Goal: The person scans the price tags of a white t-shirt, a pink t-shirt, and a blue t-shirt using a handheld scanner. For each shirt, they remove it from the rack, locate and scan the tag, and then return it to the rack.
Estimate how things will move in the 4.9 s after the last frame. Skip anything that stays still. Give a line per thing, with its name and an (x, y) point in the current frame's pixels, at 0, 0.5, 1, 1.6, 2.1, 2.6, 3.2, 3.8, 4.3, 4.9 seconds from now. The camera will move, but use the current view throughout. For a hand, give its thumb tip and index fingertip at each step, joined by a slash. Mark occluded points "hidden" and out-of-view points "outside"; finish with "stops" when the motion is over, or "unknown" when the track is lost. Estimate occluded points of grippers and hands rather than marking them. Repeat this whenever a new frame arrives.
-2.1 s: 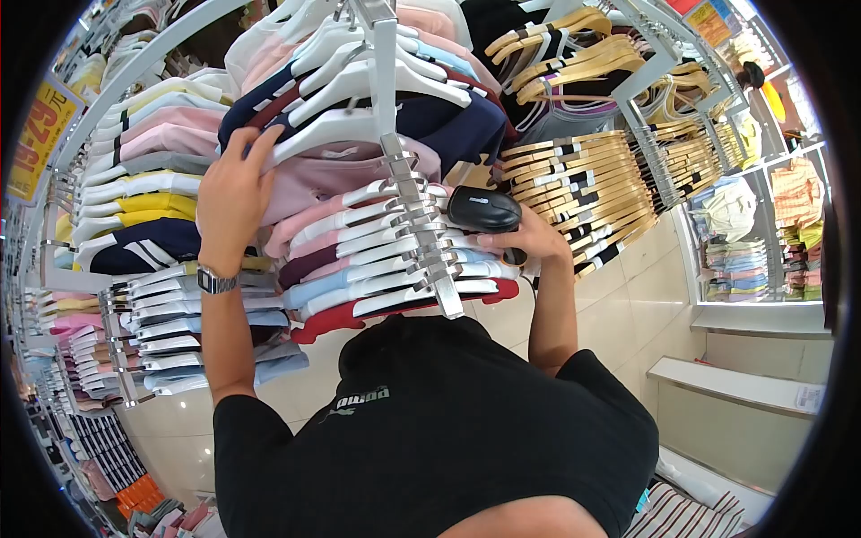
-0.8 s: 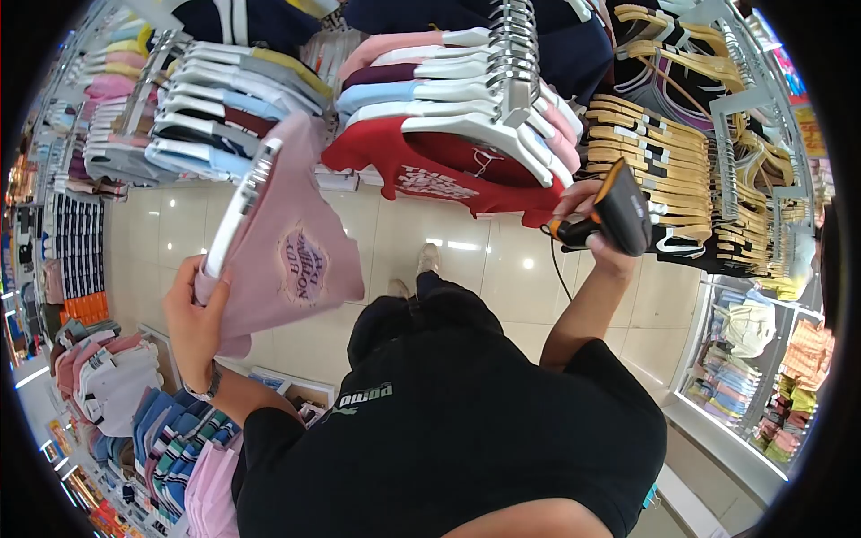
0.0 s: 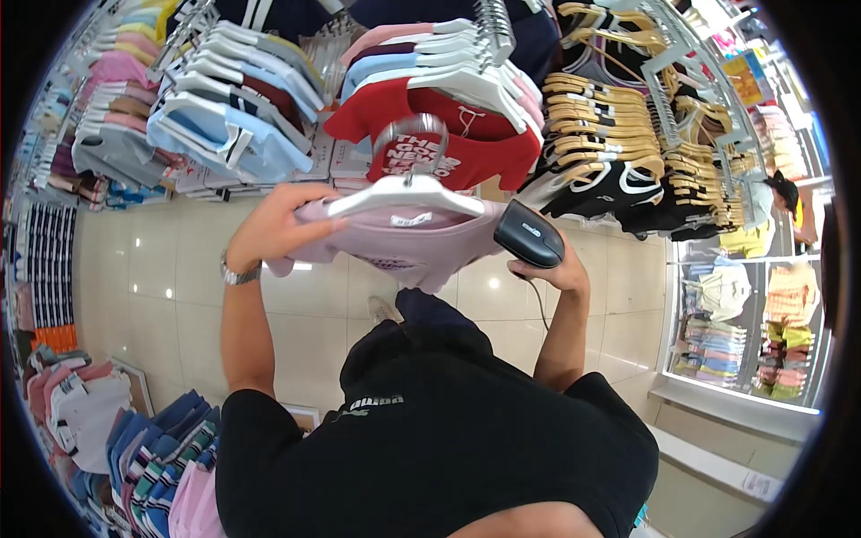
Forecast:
pink printed t-shirt on white hanger: (401, 242) (467, 176) (478, 153) (470, 160) (438, 175) (445, 199) (451, 245) (455, 220) (468, 214) (465, 218)
black and orange barcode scanner: (529, 237) (571, 199) (562, 177) (564, 176) (545, 197) (552, 234) (538, 275) (543, 258) (547, 252) (565, 241)
left hand: (339, 226)/(341, 205) (433, 137)/(428, 118) (444, 126)/(435, 109) (416, 145)/(403, 135) (421, 220)/(415, 205) (433, 242)/(445, 236) (422, 282)/(425, 263) (386, 223)/(398, 215) (369, 239)/(374, 217) (351, 215)/(343, 207)
right hand: (512, 271)/(515, 215) (551, 219)/(560, 197) (546, 194)/(551, 175) (550, 195)/(549, 169) (541, 206)/(535, 187) (539, 240)/(540, 223) (533, 293)/(529, 247) (534, 275)/(529, 241) (536, 269)/(535, 241) (559, 250)/(555, 221)

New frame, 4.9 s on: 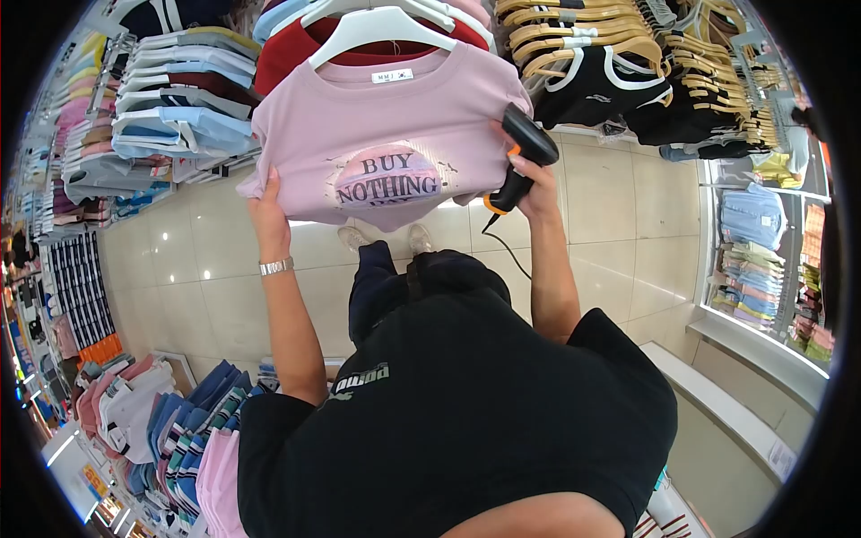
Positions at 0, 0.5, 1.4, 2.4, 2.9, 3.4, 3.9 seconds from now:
pink printed t-shirt on white hanger: (387, 141) (376, 137) (387, 157) (386, 158) (387, 169) (392, 166) (393, 163)
black and orange barcode scanner: (525, 148) (479, 155) (491, 158) (469, 206) (494, 197) (542, 169) (515, 183)
left hand: (272, 168)/(273, 161) (308, 174)/(311, 165) (306, 197)/(311, 207) (363, 254)/(362, 238) (331, 234)/(337, 226) (279, 224)/(291, 221) (307, 229)/(316, 224)
right hand: (514, 160)/(509, 125) (470, 178)/(466, 156) (478, 186)/(480, 163) (465, 234)/(452, 212) (487, 216)/(474, 202) (543, 178)/(525, 162) (514, 196)/(496, 179)

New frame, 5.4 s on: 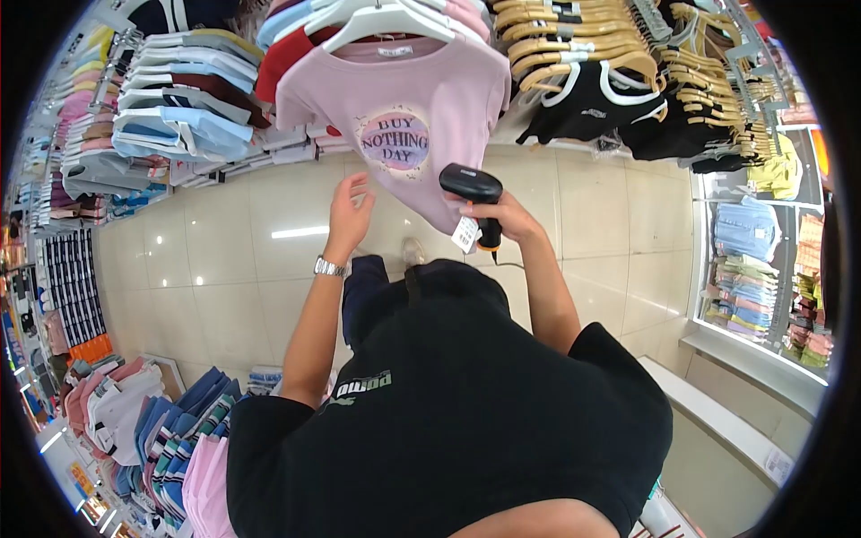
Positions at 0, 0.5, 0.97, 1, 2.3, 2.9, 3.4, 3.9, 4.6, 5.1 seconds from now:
pink printed t-shirt on white hanger: (400, 118) (420, 111) (426, 109) (427, 108) (305, 221) (354, 172) (373, 93) (389, 99) (377, 109) (396, 137)
black and orange barcode scanner: (474, 191) (468, 197) (456, 206) (456, 206) (452, 206) (512, 124) (521, 87) (523, 102) (502, 139) (513, 172)
left hand: (373, 193)/(364, 176) (419, 43)/(406, 34) (419, 22)/(423, 27) (418, 21)/(423, 26) (289, 239)/(288, 223) (284, 112)/(287, 114) (328, 29)/(320, 23) (349, 56)/(332, 47) (313, 158)/(310, 142) (338, 192)/(346, 178)
right hand: (467, 213)/(456, 193) (458, 221)/(451, 201) (448, 233)/(443, 216) (448, 233)/(443, 216) (455, 247)/(433, 205) (490, 150)/(491, 120) (493, 99)/(501, 82) (502, 115)/(508, 95) (493, 153)/(486, 122) (508, 185)/(503, 153)

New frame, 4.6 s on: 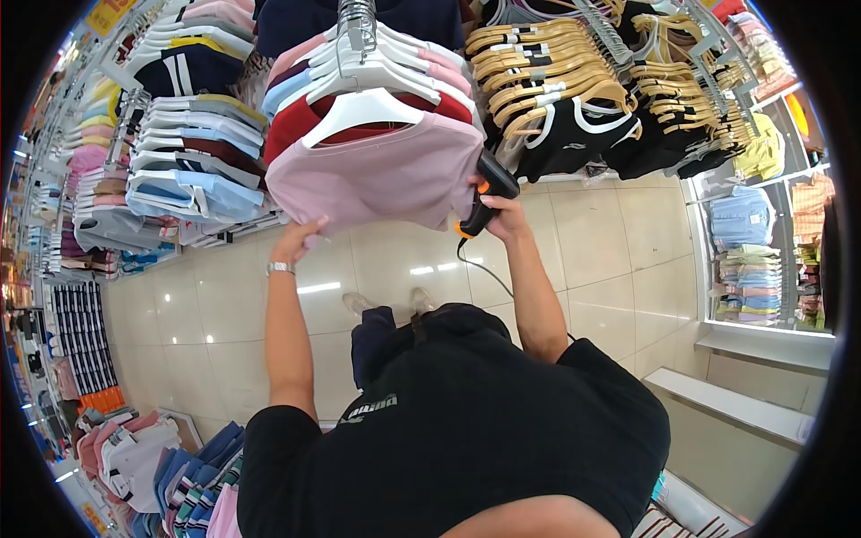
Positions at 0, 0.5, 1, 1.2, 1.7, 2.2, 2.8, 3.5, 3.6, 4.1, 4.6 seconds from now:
pink printed t-shirt on white hanger: (377, 172) (397, 197) (386, 205) (390, 206) (386, 213) (396, 221) (392, 250) (385, 275) (385, 274) (383, 270) (383, 283)
black and orange barcode scanner: (491, 188) (505, 217) (476, 219) (494, 214) (501, 217) (471, 265) (479, 300) (509, 316) (519, 311) (475, 336) (504, 319)
left hand: (323, 221)/(317, 205) (349, 251)/(355, 237) (344, 257)/(342, 242) (319, 257)/(319, 246) (306, 263)/(309, 252) (377, 310)/(373, 308) (343, 332)/(347, 313) (308, 343)/(310, 329) (300, 342)/(301, 327) (335, 350)/(335, 329) (330, 353)/(322, 334)
right hand: (485, 202)/(476, 174) (501, 230)/(494, 201) (463, 248)/(464, 221) (481, 236)/(481, 215) (493, 238)/(483, 197) (468, 294)/(451, 269) (469, 329)/(460, 294) (495, 338)/(493, 309) (504, 331)/(502, 304) (468, 360)/(459, 335) (491, 340)/(488, 322)

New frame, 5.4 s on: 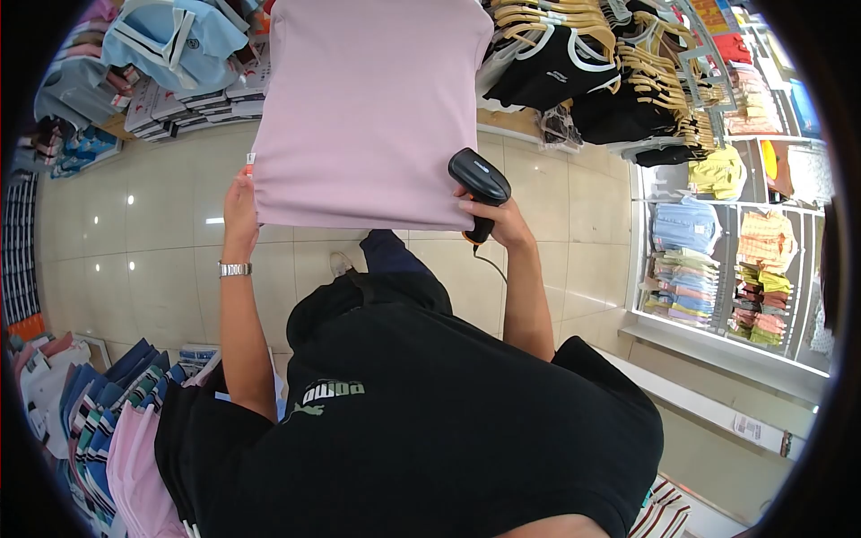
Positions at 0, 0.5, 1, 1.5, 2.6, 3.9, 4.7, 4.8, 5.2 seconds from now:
pink printed t-shirt on white hanger: (370, 105) (377, 101) (353, 68) (347, 67) (345, 53) (349, 55) (358, 42) (361, 45) (368, 28)
black and orange barcode scanner: (480, 183) (467, 179) (418, 203) (379, 226) (359, 228) (358, 214) (353, 206) (354, 197) (387, 132)
left hand: (247, 169)/(262, 164) (283, 174)/(290, 169) (316, 164)/(320, 158) (310, 159)/(315, 151) (299, 134)/(324, 140) (303, 141)/(319, 150) (302, 143)/(315, 151) (306, 142)/(315, 149) (307, 109)/(295, 102)
right hand: (466, 208)/(462, 187) (455, 202)/(454, 184) (406, 231)/(419, 225) (373, 264)/(377, 248) (353, 267)/(358, 240) (354, 253)/(365, 241) (346, 245)/(353, 226) (346, 236)/(355, 218) (374, 159)/(381, 155)

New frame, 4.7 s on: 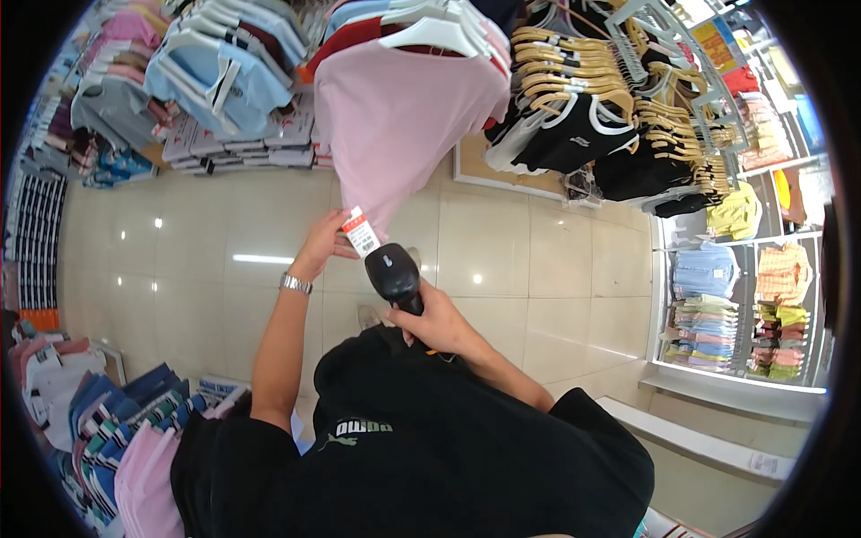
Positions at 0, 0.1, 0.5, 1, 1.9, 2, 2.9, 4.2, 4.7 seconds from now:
pink printed t-shirt on white hanger: (400, 114) (401, 116) (406, 95) (444, 68) (333, 88) (316, 83) (339, 1) outside outside
black and orange barcode scanner: (396, 276) (396, 267) (426, 207) (465, 138) (457, 122) (454, 119) (478, 99) outside outside
left hand: (347, 209)/(358, 217) (349, 208)/(357, 214) (349, 173)/(337, 164) (418, 40)/(413, 16) (283, 68)/(276, 76) (268, 55)/(263, 69) outside outside outside
right hand: (388, 312)/(394, 293) (388, 303)/(395, 286) (415, 233)/(420, 228) (456, 159)/(459, 158) (461, 141)/(458, 141) (459, 139)/(454, 138) (478, 114)/(477, 117) outside outside

